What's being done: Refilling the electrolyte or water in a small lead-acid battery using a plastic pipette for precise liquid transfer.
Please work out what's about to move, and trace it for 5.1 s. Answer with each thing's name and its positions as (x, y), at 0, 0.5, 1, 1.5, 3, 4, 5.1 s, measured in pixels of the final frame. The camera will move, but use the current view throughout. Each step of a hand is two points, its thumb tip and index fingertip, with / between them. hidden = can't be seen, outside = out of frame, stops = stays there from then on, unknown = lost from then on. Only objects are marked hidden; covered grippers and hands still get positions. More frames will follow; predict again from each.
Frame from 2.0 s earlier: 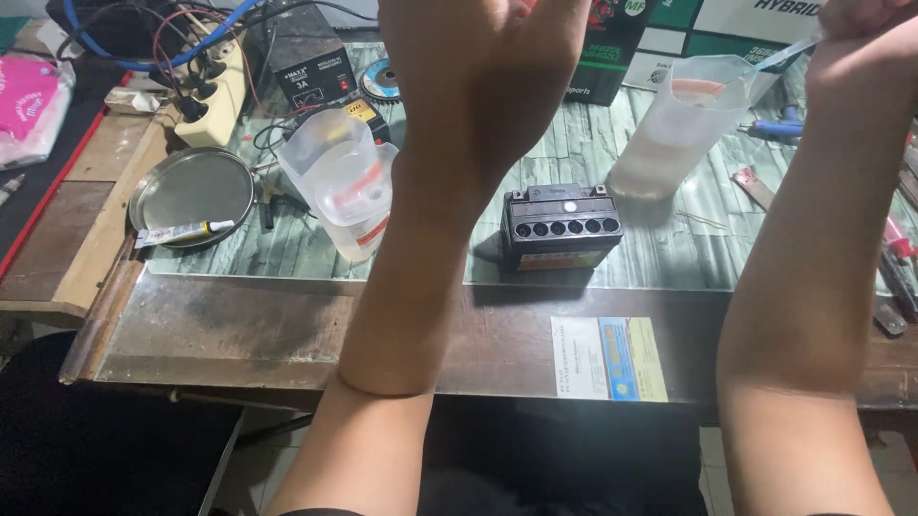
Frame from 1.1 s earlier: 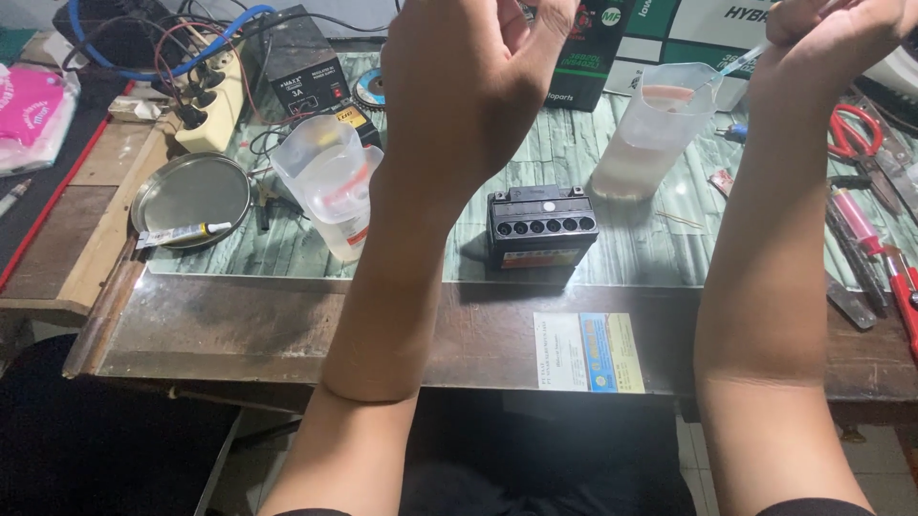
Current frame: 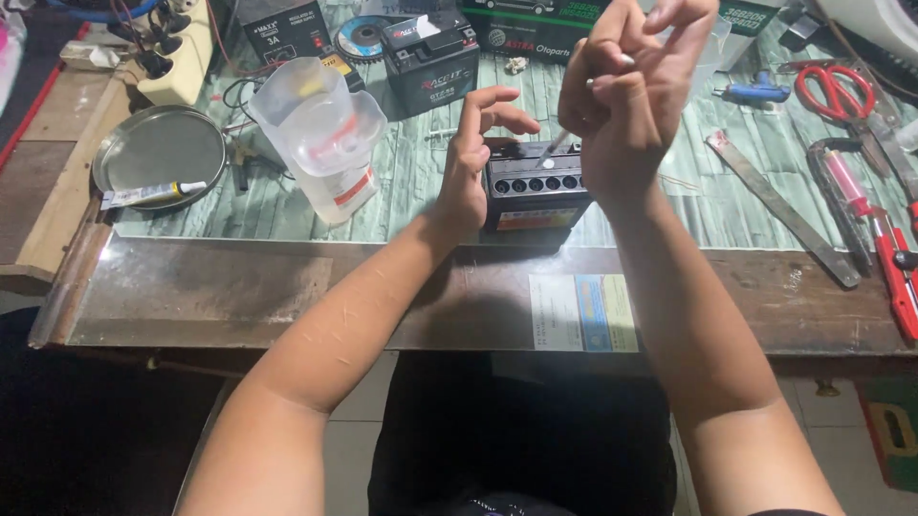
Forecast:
small clear plastic syringe: (565, 139) (546, 141) (539, 137) (522, 122) (520, 126) (513, 136) (514, 132)
left hand: (487, 151)/(517, 98) (492, 150)/(518, 129) (495, 149)/(518, 137) (528, 158)/(511, 154) (517, 153)/(524, 150) (513, 136)/(533, 143) (515, 135)/(524, 154)
right hand: (598, 75)/(646, 41) (578, 100)/(608, 79) (554, 102)/(578, 93) (541, 102)/(540, 92) (510, 118)/(524, 115) (506, 122)/(584, 133) (534, 97)/(588, 121)

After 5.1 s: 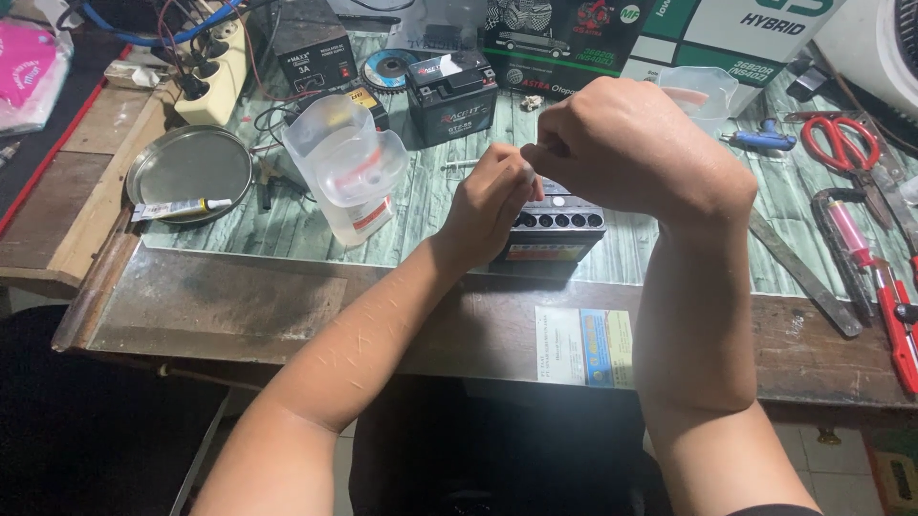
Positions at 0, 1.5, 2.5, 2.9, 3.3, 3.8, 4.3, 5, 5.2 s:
left hand: (526, 179)/(534, 194) (523, 167)/(540, 162) (519, 163)/(526, 166) (514, 162)/(530, 163) (518, 162)/(534, 163) stops
right hand: (545, 145)/(595, 170) (514, 150)/(591, 155) (547, 126)/(587, 152) (544, 121)/(582, 143) (528, 123)/(580, 138) (528, 117)/(581, 128) (530, 107)/(590, 125) (524, 105)/(591, 120) (523, 102)/(591, 119)

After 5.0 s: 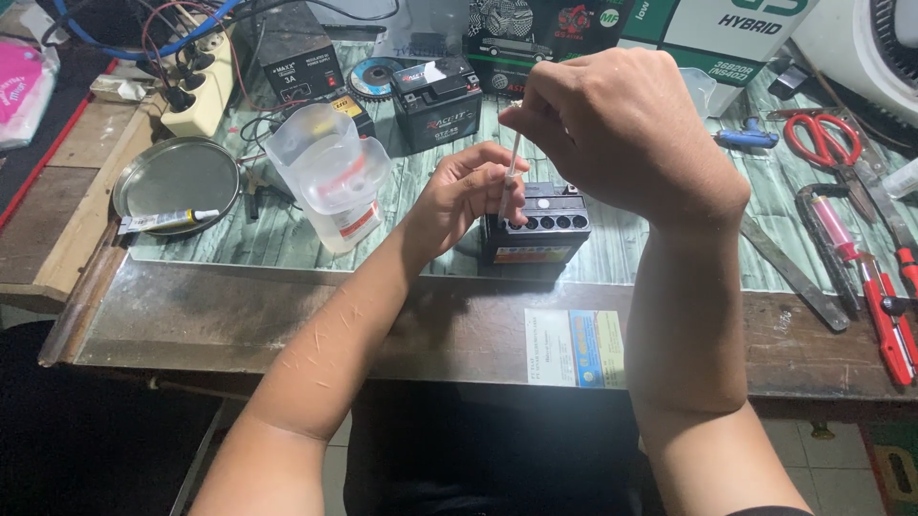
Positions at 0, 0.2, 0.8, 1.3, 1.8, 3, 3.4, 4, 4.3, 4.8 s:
small clear plastic syringe: (509, 178) (509, 178) (511, 178) (511, 176) (515, 170) (498, 92) (748, 25) (748, 49) (748, 59) (736, 61)
left hand: (503, 168)/(521, 172) (504, 167)/(522, 171) (505, 169)/(522, 173) (506, 170)/(522, 174) (506, 171)/(528, 177) (491, 161)/(502, 133) (459, 132)/(470, 124) (469, 139)/(482, 136) stops
right hand: (505, 112)/(572, 125) (505, 108)/(572, 124) (511, 104)/(577, 122) (511, 97)/(577, 121) (529, 79)/(593, 109) (503, 91)/(530, 18) outside outside/(859, 22) outside/(840, 33) outside/(824, 33)

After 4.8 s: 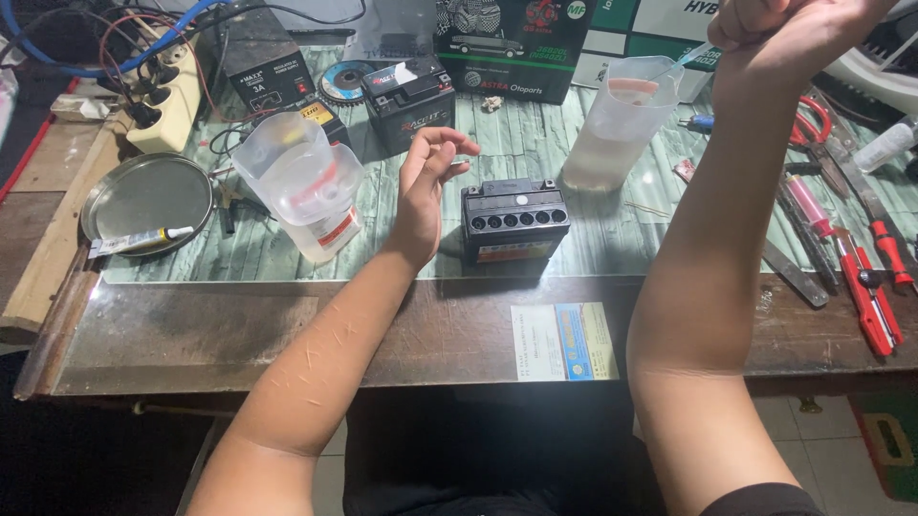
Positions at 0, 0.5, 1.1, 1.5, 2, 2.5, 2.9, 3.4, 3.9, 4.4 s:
small clear plastic syringe: (703, 49) (702, 51) (693, 54) (689, 58) (638, 52) (540, 143) (539, 162) (540, 164) (538, 165) (509, 175)
left hand: (449, 144)/(461, 142) (454, 149)/(463, 144) (456, 150)/(463, 144) (457, 151)/(464, 146) (460, 155)/(467, 148) (461, 154)/(469, 150) (462, 154)/(468, 150) (461, 154)/(469, 151) (462, 154)/(470, 151) (525, 210)/(492, 184)
right hand: outside/(787, 17) outside/(784, 6) outside/(773, 24) outside/(765, 19) (639, 36)/(609, 39) (517, 121)/(525, 131) (532, 156)/(535, 151) (535, 154)/(538, 147) (524, 166)/(529, 151) (521, 205)/(490, 172)

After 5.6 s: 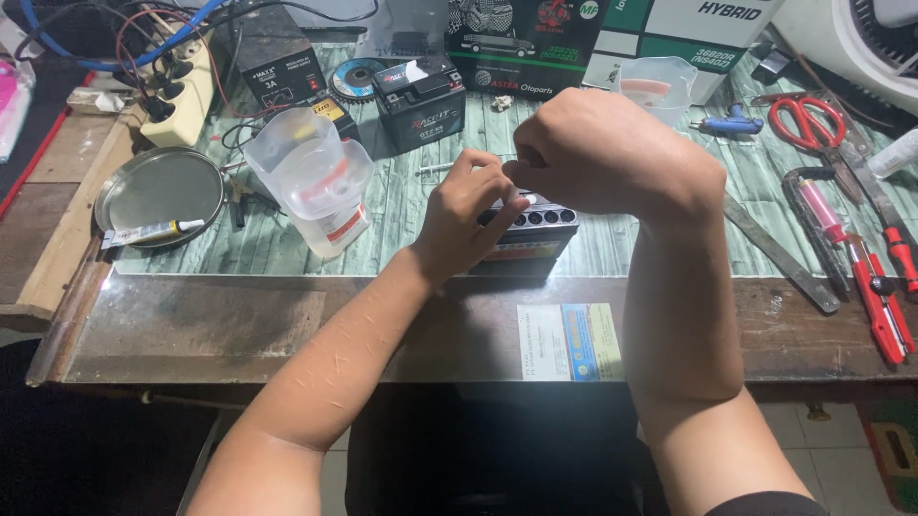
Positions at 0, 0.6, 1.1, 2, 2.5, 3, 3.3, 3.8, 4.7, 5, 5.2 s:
right hand: (527, 164)/(573, 175) (529, 149)/(577, 170) (529, 149)/(577, 165) (523, 145)/(582, 147) (510, 137)/(575, 148) (506, 132)/(574, 145) (510, 127)/(575, 143) (509, 121)/(574, 139) (503, 117)/(575, 133) stops

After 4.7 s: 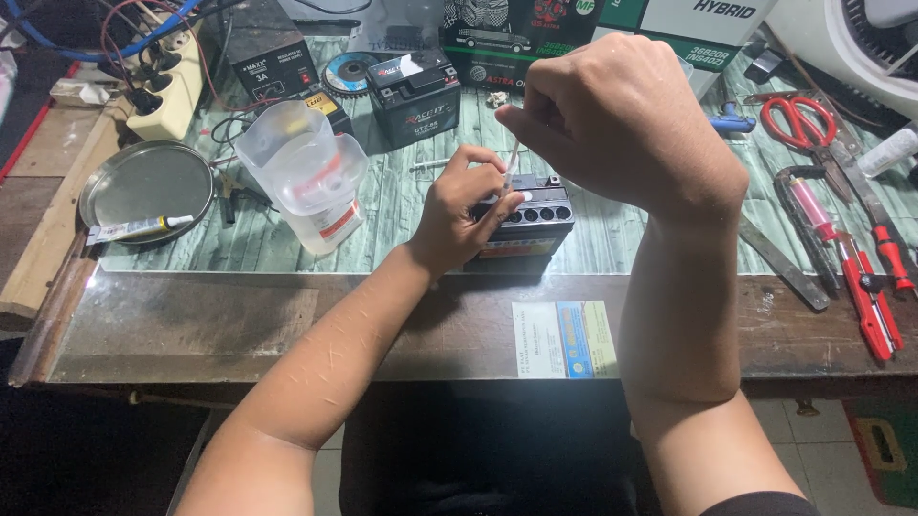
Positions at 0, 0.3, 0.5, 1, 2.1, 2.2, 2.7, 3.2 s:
right hand: (502, 113)/(574, 130) (503, 113)/(584, 131) (500, 113)/(578, 131) (500, 110)/(580, 127) (506, 99)/(579, 122) (505, 98)/(580, 122) (503, 91)/(578, 119) (507, 87)/(584, 115)

